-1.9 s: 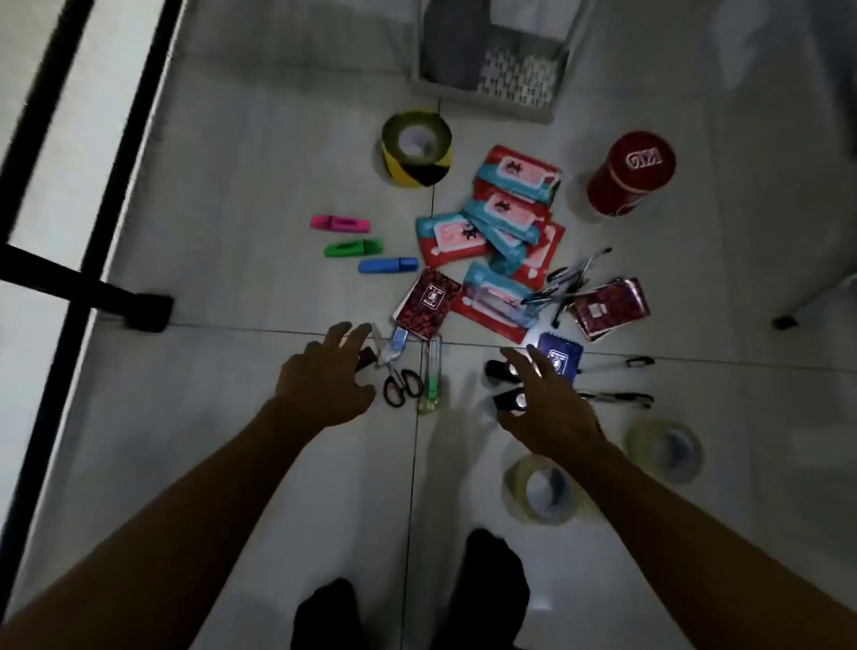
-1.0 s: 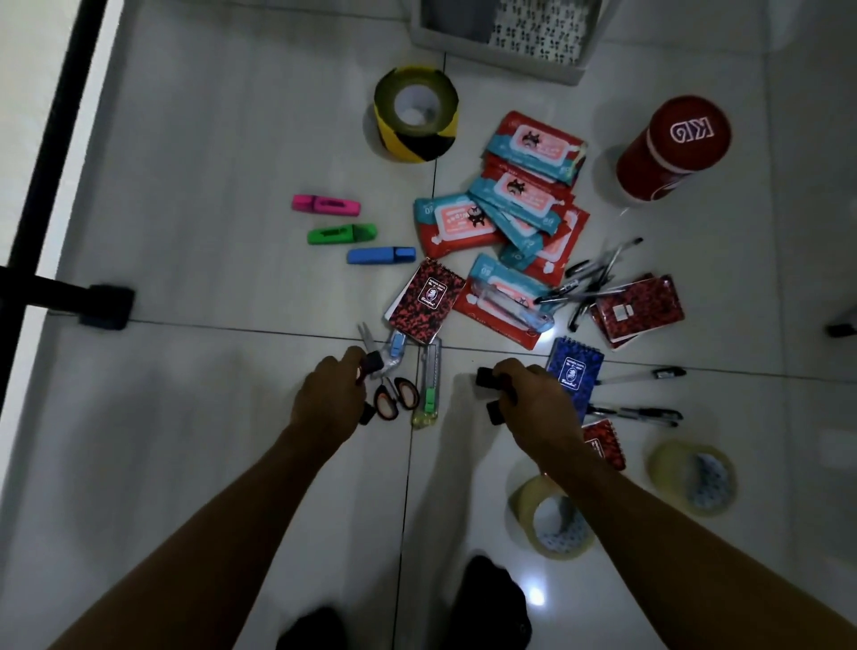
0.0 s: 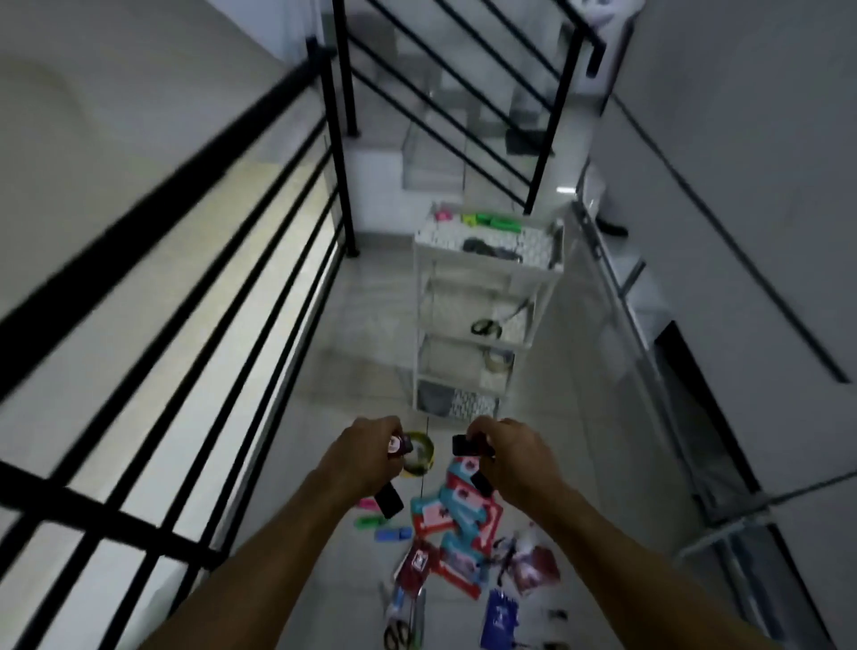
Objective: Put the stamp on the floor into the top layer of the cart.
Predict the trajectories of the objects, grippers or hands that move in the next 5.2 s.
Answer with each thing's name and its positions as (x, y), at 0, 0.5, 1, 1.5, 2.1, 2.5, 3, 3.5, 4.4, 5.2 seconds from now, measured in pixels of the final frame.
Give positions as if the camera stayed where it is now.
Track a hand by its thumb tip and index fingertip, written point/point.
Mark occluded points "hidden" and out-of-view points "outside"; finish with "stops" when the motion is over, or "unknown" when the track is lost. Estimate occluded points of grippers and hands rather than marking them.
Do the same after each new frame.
red-handled black stamp: (398, 445) (361, 251) (404, 206) (438, 192) (440, 215) (439, 215) (438, 220) (443, 226) stops
red-handled black stamp: (386, 497) (345, 299) (395, 238) (438, 212) (436, 234) (432, 229) (433, 232) (433, 233) (438, 241) (439, 237)
red-handled black stamp: (470, 445) (466, 265) (471, 212) (473, 185) (448, 193) (449, 210) (450, 213) (447, 210) (441, 212) (442, 205)
red-handled black stamp: (483, 481) (474, 302) (478, 238) (470, 201) (445, 204) (452, 214) (459, 227) (453, 225) (452, 229) (445, 222)
left hand: (399, 460)/(397, 444) (360, 266)/(360, 248) (403, 217)/(406, 204) (438, 196)/(441, 187) (437, 220)/(438, 222) (447, 211)/(442, 213) (416, 226)/(429, 211) (433, 242)/(431, 227) (436, 251)/(423, 234) (432, 242)/(432, 214)
right hand: (485, 458)/(471, 434) (481, 272)/(468, 249) (484, 215)/(471, 194) (480, 187)/(474, 174) (451, 191)/(450, 183) (441, 208)/(443, 204) (475, 232)/(462, 210) (453, 233)/(450, 215) (454, 245)/(449, 222) (460, 238)/(453, 213)

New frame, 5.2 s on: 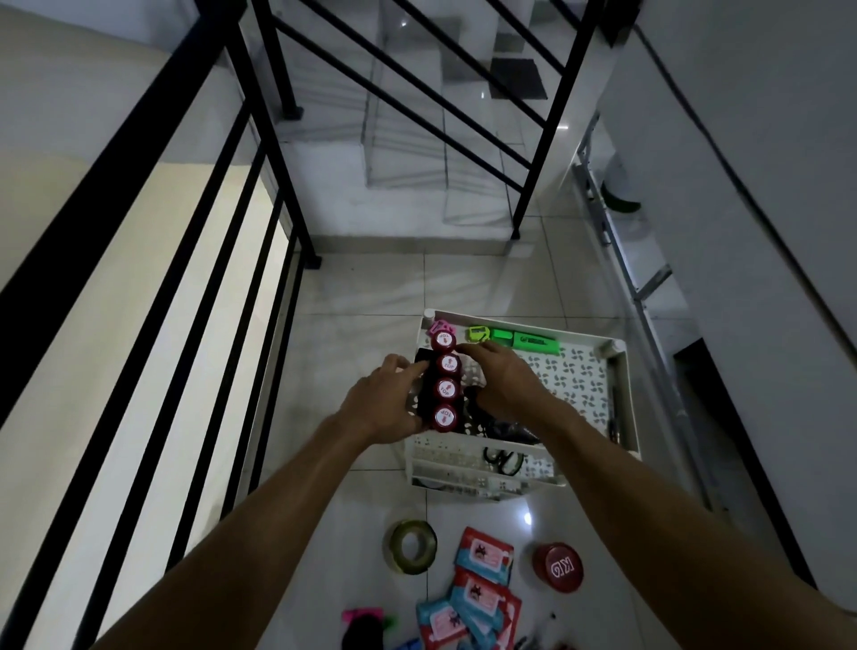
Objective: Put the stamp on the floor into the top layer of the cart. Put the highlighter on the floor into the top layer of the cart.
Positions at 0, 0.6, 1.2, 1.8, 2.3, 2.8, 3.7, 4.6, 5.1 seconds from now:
pink highlighter: (363, 614) (363, 614) (363, 614) (363, 614) (363, 614) (397, 619) (401, 633) (387, 597) (408, 551)
green highlighter: hidden (377, 628) (377, 628) (377, 628) (377, 628) (402, 632) (407, 643) (391, 614) (411, 571)
blue highlighter: (407, 645) (407, 645) (407, 645) (407, 645) (407, 645) (407, 645) outside (436, 626) (442, 559)
left hand: (434, 425)/(427, 358) (446, 505)/(422, 408) outside/(370, 649) outside (367, 644)/(374, 607) (406, 644)/(397, 610) outside/(400, 629) (387, 613)/(382, 592) (401, 566)/(402, 551)
right hand: (474, 394)/(459, 345) (519, 484)/(530, 412) outside/(532, 647) outside outside/(465, 642) outside/(459, 625) outside (444, 638)/(445, 629) (452, 566)/(455, 560)

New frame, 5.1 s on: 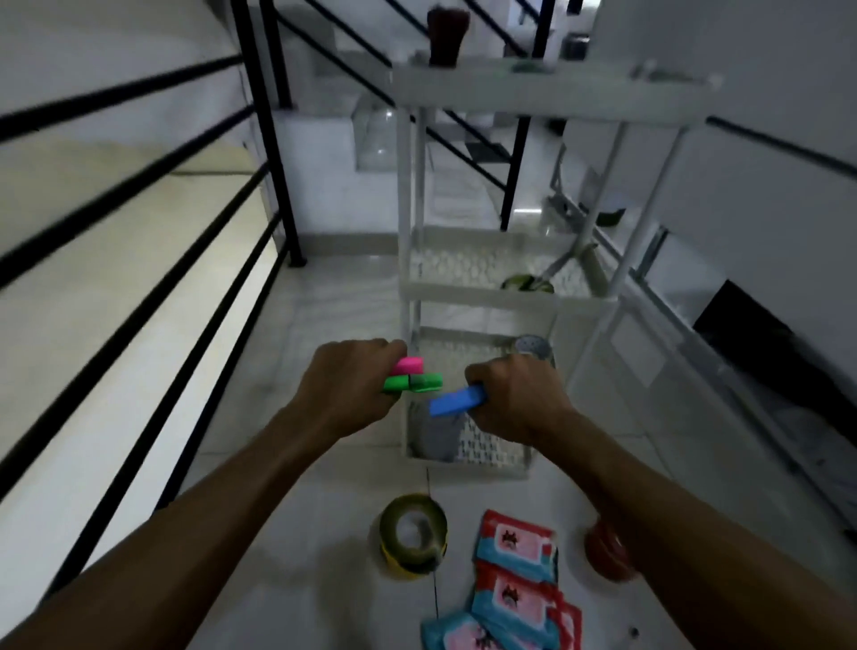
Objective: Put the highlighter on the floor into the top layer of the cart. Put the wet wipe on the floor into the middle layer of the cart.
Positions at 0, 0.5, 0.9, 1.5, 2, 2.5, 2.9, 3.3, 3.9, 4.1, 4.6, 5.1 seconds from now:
pink highlighter: (407, 366) (546, 15) (538, 20) (530, 25) (535, 43) (539, 59) (543, 72) stops
green highlighter: (412, 383) (552, 37) outside (531, 6) (545, 45) (537, 73) (534, 85) (534, 81) (525, 83) (525, 83) (525, 83) hidden
blue highlighter: (458, 399) (575, 81) outside (539, 65) (536, 91) (536, 91) (536, 91) (536, 91) (536, 91) (536, 91) (536, 91) hidden
left hand: (396, 389)/(397, 364) (510, 54)/outside outside (514, 21)/(524, 9) (538, 63)/(549, 34) (521, 81)/(532, 69) (507, 84)/(526, 79) (512, 78)/(528, 74) (514, 20)/outside outside (579, 3)/outside (516, 514)/(498, 366)
right hand: (475, 403)/(478, 395) (582, 92)/(589, 60) (599, 26)/(609, 12) (562, 76)/(553, 33) (551, 32)/(552, 29) (555, 67)/(556, 62) (554, 82)/(548, 66) (547, 84)/(547, 75) (554, 57)/(553, 22) (558, 40)/outside (611, 51)/outside (599, 520)/(631, 412)

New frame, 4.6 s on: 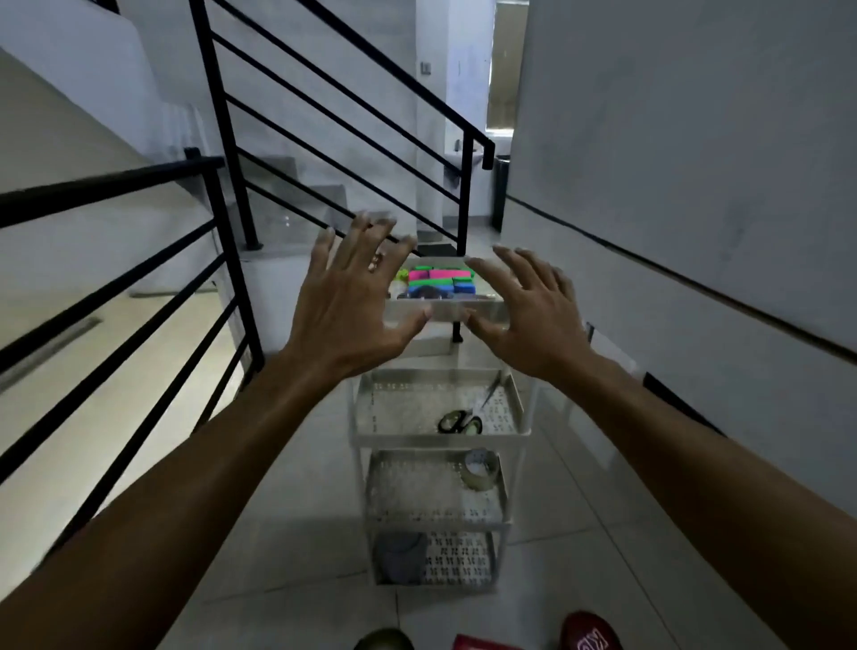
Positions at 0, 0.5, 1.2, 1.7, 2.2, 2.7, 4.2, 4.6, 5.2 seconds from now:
left hand: (431, 308)/(407, 234) outside/(396, 571) outside outside outside outside outside outside outside
right hand: (464, 314)/(473, 255) outside/(503, 586) outside outside outside outside outside outside outside

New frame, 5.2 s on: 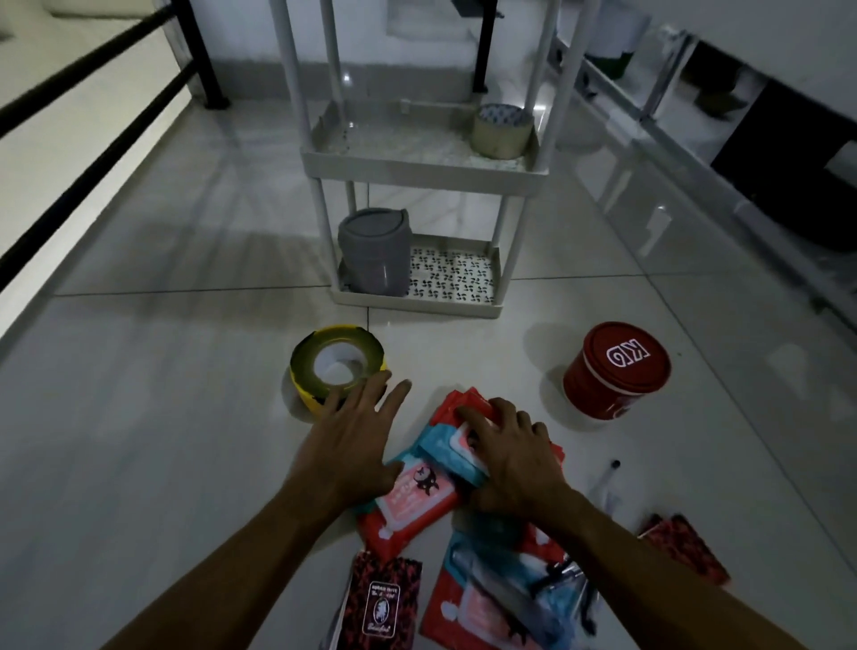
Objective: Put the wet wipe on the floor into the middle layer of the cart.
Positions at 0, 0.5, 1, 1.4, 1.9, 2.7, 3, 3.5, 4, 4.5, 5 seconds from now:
stack of red and teal wet wipe packs: (466, 440) (469, 254) (473, 82) outside outside outside outside outside outside outside outside
left hand: (409, 464)/(403, 374) (378, 312)/(375, 214) (380, 108)/outside outside outside outside outside outside outside outside (439, 132)/(447, 70)
right hand: (457, 498)/(463, 406) (454, 312)/(477, 210) (444, 122)/(494, 17) outside outside outside outside outside outside outside (477, 140)/(494, 76)

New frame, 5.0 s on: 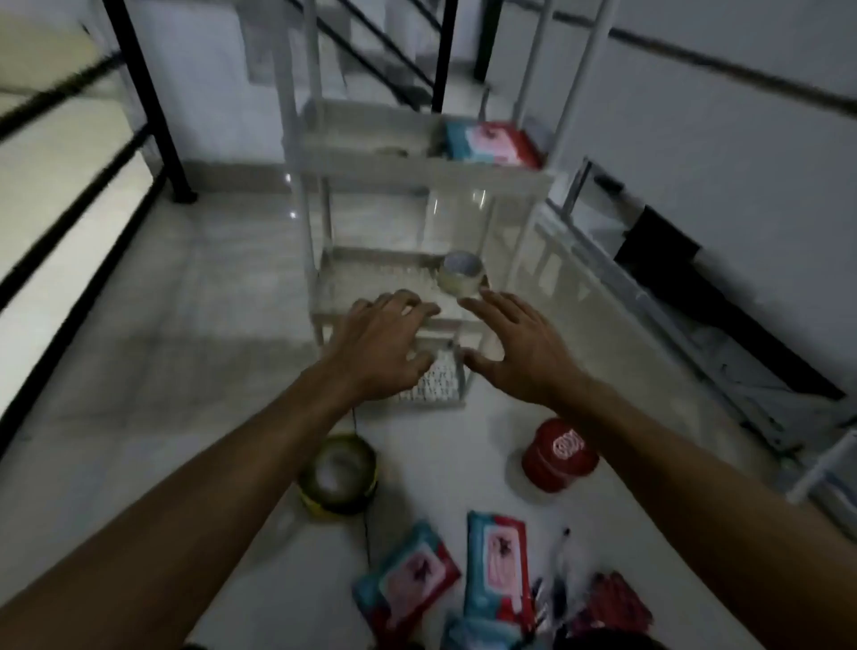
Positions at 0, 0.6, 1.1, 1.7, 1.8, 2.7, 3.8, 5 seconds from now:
red and teal wet wipe pack: (407, 580) (424, 580) (427, 581) (428, 589) (429, 588) (415, 571) (421, 434) outside
red and teal wet wipe pack: (479, 637) (479, 637) (479, 637) (479, 637) (479, 637) (509, 588) (499, 433) (500, 11)
red and teal wet wipe pack: (499, 567) (499, 567) (499, 567) (499, 567) (499, 567) (487, 590) (487, 469) (479, 112)
small tool in clear plastic wrap: hidden outside outside (530, 639) hidden hidden (561, 649) hidden
left hand: (436, 351)/(437, 301) (426, 622)/(398, 523) (425, 623)/(405, 535) (423, 624)/(400, 541) (427, 623)/(399, 539) (432, 588)/(379, 535) (438, 455)/(380, 399) (443, 92)/(368, 58)
right hand: (460, 348)/(466, 296) (492, 630)/(488, 521) outside/(457, 620) outside/(525, 615) outside/(505, 625) (466, 579)/(516, 519) (463, 459)/(490, 402) (455, 98)/(502, 46)

